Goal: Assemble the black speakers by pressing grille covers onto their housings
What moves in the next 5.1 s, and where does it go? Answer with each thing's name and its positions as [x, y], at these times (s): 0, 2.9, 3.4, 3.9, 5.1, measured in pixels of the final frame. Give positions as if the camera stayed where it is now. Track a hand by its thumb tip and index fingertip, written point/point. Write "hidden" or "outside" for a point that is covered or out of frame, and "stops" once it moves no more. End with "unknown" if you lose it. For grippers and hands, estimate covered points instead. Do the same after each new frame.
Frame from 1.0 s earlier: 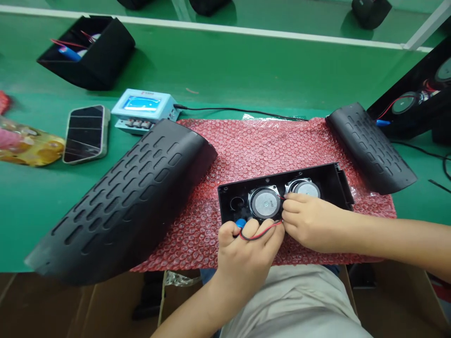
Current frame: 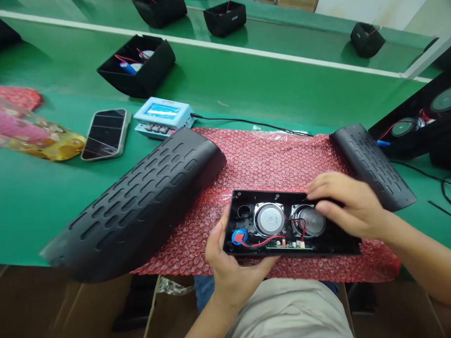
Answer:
black curved grille cover: [372, 164] [305, 238] [300, 234] [297, 234] [295, 220]
left hand: [275, 247]/[221, 227] [231, 209]/[238, 179] [238, 209]/[245, 185] [240, 215]/[244, 187] [272, 241]/[276, 185]

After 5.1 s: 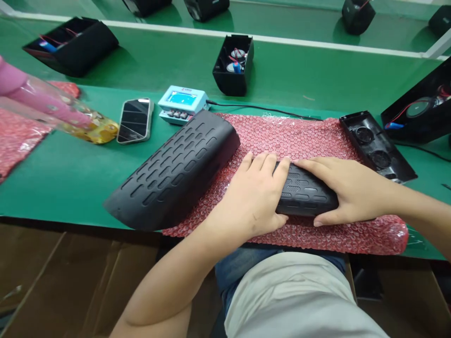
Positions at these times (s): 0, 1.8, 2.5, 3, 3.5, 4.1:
black curved grille cover: [303, 190] hidden [293, 174] [299, 174] [311, 189] [315, 193]
black speaker housing with drivers: [233, 65] [259, 68] [284, 69] [291, 63] [310, 82] [316, 110]
right hand: [311, 220]/[294, 163] [260, 80]/[265, 72] [259, 62]/[273, 78] [268, 51]/[281, 72] [284, 116]/[302, 110] [294, 135]/[296, 136]

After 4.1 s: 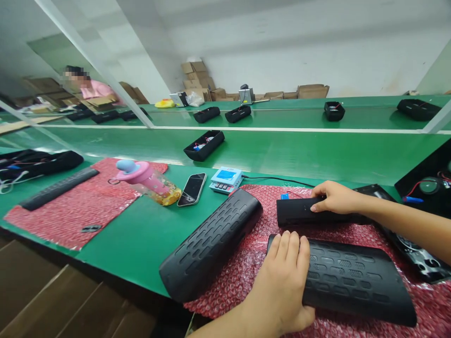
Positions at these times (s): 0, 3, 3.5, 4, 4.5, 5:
black speaker housing with drivers: hidden [343, 276] [342, 276] [345, 297] hidden hidden
black curved grille cover: [338, 277] [332, 244] [333, 245] [339, 265] [330, 280] [330, 280]
assembled black speaker: [211, 244] [211, 244] [211, 244] [211, 244] [211, 244] [218, 236]
black speaker housing with drivers: [323, 210] [311, 199] [311, 201] [312, 203] [323, 219] [322, 222]
left hand: [310, 301]/[306, 242] [313, 269]/[305, 222] [313, 269]/[305, 224] [310, 288]/[305, 233] [254, 243]/[243, 207] [223, 245]/[220, 198]
right hand: [311, 210]/[314, 210] [304, 192]/[306, 184] unknown

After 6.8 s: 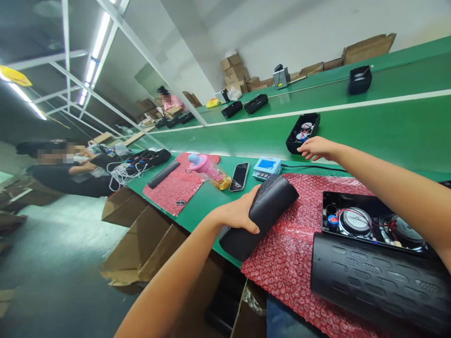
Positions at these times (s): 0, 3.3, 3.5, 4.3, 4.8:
black speaker housing with drivers: [304, 132] hidden hidden [320, 52] [312, 38]
left hand: [260, 231]/[261, 185] [255, 223]/[257, 186] [255, 222]/[258, 186] [257, 223]/[258, 186] [263, 228]/[261, 185]

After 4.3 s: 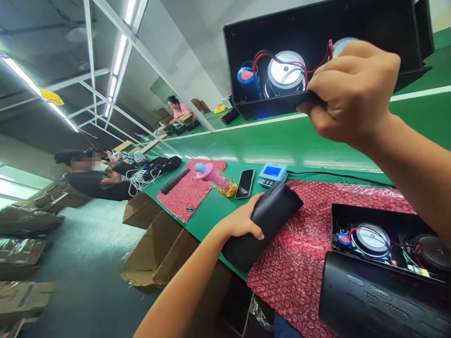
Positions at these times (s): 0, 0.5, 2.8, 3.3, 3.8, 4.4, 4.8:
black curved grille cover: [388, 300] [388, 300] [388, 300] [388, 300] outside outside outside
assembled black speaker: [263, 226] [265, 226] hidden [324, 133] stops
black speaker housing with drivers: [391, 242] [391, 242] [391, 242] [391, 242] [422, 265] outside outside
black speaker housing with drivers: [324, 58] [318, 39] [291, 90] [258, 251] [268, 289] stops
right hand: [301, 106]/[311, 105] [296, 107]/[305, 108] [292, 150]/[295, 151] [278, 261]/[276, 249] outside/[430, 242] outside unknown

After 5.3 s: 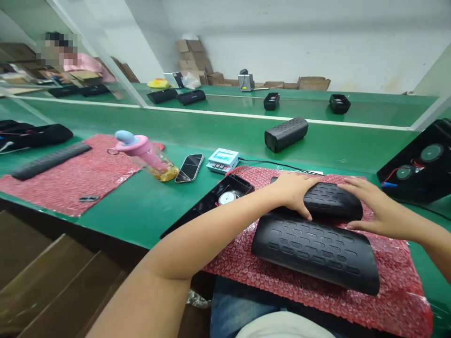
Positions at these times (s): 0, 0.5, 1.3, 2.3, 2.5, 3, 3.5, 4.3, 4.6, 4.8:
black speaker housing with drivers: [317, 214] [318, 215] [313, 217] [313, 212] [313, 213] [308, 198] [308, 198] [307, 197] [309, 195] [314, 193]
black curved grille cover: [319, 196] [317, 197] [314, 197] [317, 194] [317, 195] [311, 179] stops
left hand: [310, 220]/[322, 181] [311, 221]/[319, 180] [309, 221]/[317, 181] [291, 215]/[308, 179] [291, 215]/[307, 179] [294, 199]/[304, 172] [306, 196]/[304, 175] [303, 197]/[305, 176] [303, 193]/[307, 177] [303, 192]/[305, 176]
right hand: [346, 222]/[338, 187] [340, 219]/[331, 189] [340, 220]/[328, 185] [347, 161]/[351, 125] [312, 190]/[307, 172] [318, 199]/[311, 174] [317, 192]/[309, 174] [318, 194]/[309, 174] [319, 188]/[312, 170] [324, 229]/[320, 220]

